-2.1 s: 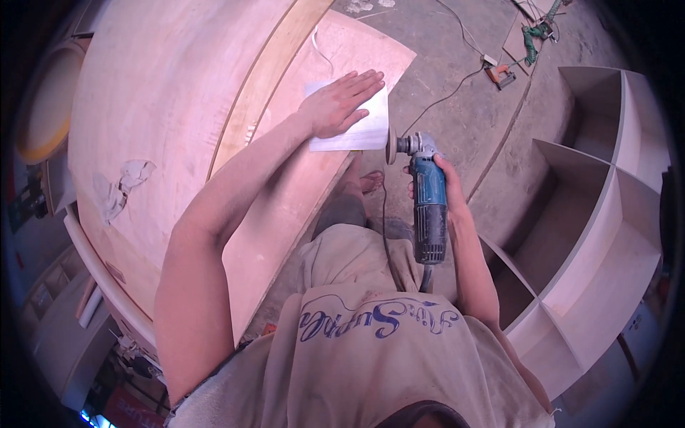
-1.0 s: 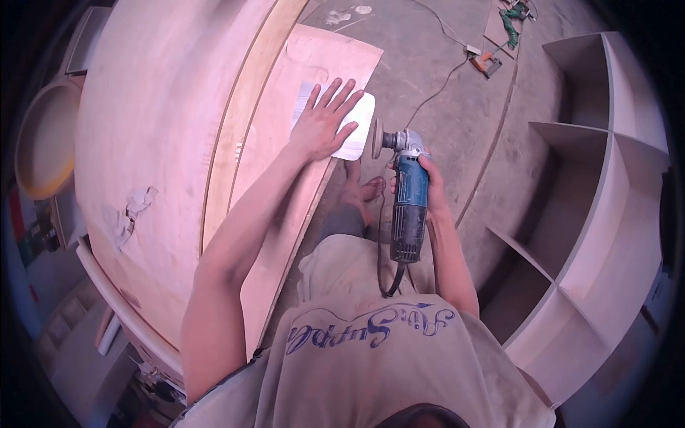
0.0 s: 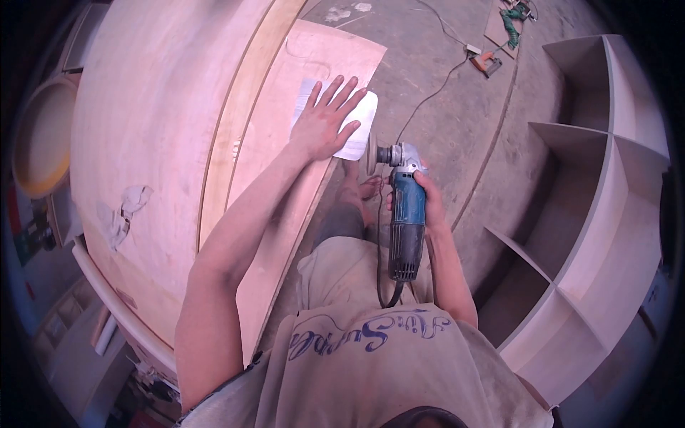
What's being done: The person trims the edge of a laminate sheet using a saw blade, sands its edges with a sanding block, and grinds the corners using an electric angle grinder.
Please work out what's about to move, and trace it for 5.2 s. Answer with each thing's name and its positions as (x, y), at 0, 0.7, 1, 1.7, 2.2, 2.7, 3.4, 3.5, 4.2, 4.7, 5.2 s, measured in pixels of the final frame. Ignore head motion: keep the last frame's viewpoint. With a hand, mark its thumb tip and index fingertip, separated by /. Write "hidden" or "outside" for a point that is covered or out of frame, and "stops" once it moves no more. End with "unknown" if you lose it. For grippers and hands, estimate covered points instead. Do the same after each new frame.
blue electric angle grinder: (408, 209) (412, 188) (409, 201) (413, 203) (410, 199) (414, 193) (409, 203) (409, 204) (410, 192) (410, 196) (407, 203)
right hand: (419, 171)/(405, 157) (425, 150)/(406, 141) (424, 162)/(408, 149) (425, 165)/(412, 149) (422, 162)/(414, 141) (429, 157)/(417, 141) (422, 167)/(413, 146) (424, 166)/(413, 147) (426, 155)/(412, 140) (425, 160)/(415, 142) (420, 169)/(412, 147)

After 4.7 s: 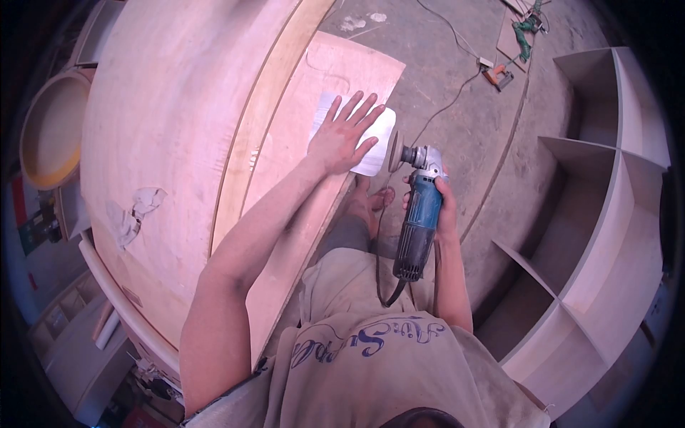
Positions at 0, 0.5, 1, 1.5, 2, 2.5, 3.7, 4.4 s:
blue electric angle grinder: (423, 211) (420, 218) (448, 229) (444, 226) (428, 204) (427, 213) stops
right hand: (439, 176)/(430, 158) (435, 185)/(427, 163) (469, 202)/(459, 182) (464, 195)/(437, 191) (441, 167)/(420, 161) (440, 174)/(425, 160) stops

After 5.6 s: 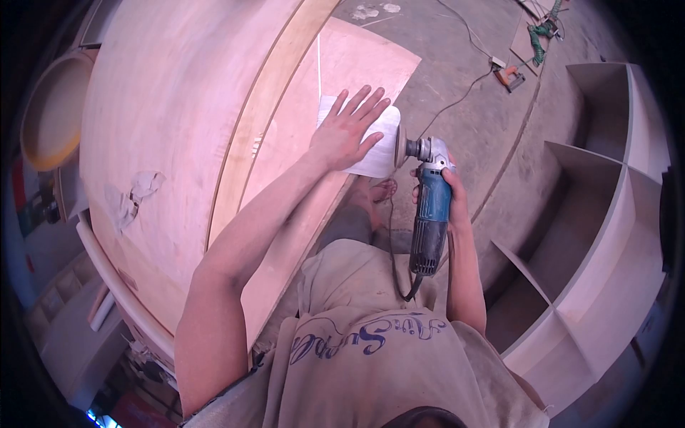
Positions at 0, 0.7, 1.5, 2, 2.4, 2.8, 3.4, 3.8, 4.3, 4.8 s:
blue electric angle grinder: (433, 203) (431, 220) (432, 224) (431, 202) (432, 197) (431, 207) (433, 210) (429, 228) (424, 244) (482, 258)
small white laminate sheet: hidden (355, 136) hidden hidden hidden hidden hidden (358, 138) (359, 137) (377, 135)
right hand: (447, 168)/(438, 146) (444, 185)/(431, 164) (444, 189)/(433, 167) (446, 168)/(435, 148) (447, 163)/(437, 143) (448, 171)/(434, 150) (445, 175)/(434, 154) (440, 197)/(431, 172) (441, 218)/(434, 192) (512, 244)/(494, 226)

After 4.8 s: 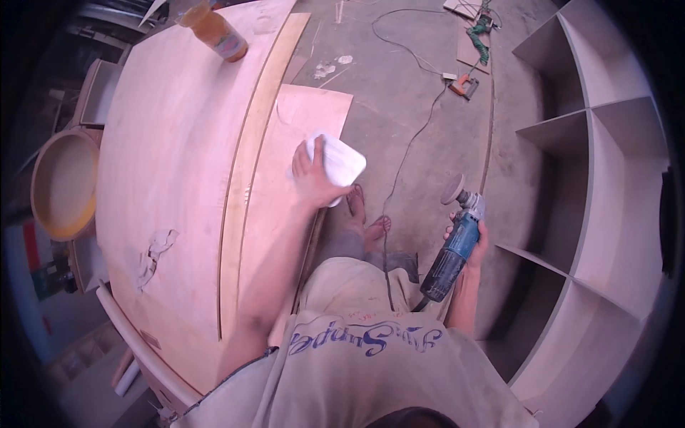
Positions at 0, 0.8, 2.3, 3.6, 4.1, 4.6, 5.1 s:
blue electric angle grinder: (459, 242) (388, 228) (375, 246) (382, 240) (375, 240) (375, 255) (377, 233)
small white laminate sheet: (332, 164) (318, 170) hidden hidden hidden hidden hidden
left hand: (345, 187)/(317, 140) (335, 171)/(336, 140) unknown
right hand: (481, 218)/(460, 209) (392, 194)/(385, 181) (380, 217)/(383, 198) (391, 210)/(383, 201) (382, 209)/(383, 192) (382, 225)/(383, 207) (384, 204)/(382, 188)

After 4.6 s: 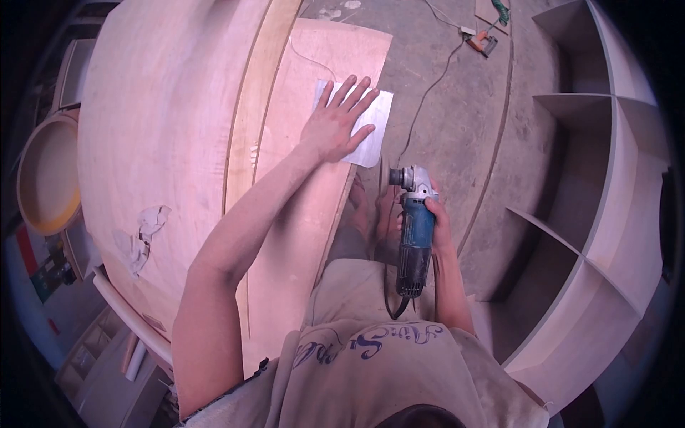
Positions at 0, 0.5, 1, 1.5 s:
blue electric angle grinder: (417, 229) (420, 204) (416, 228) (420, 198)
right hand: (430, 196)/(424, 172) (434, 171)/(425, 150) (429, 197)/(423, 168) (436, 165)/(424, 147)

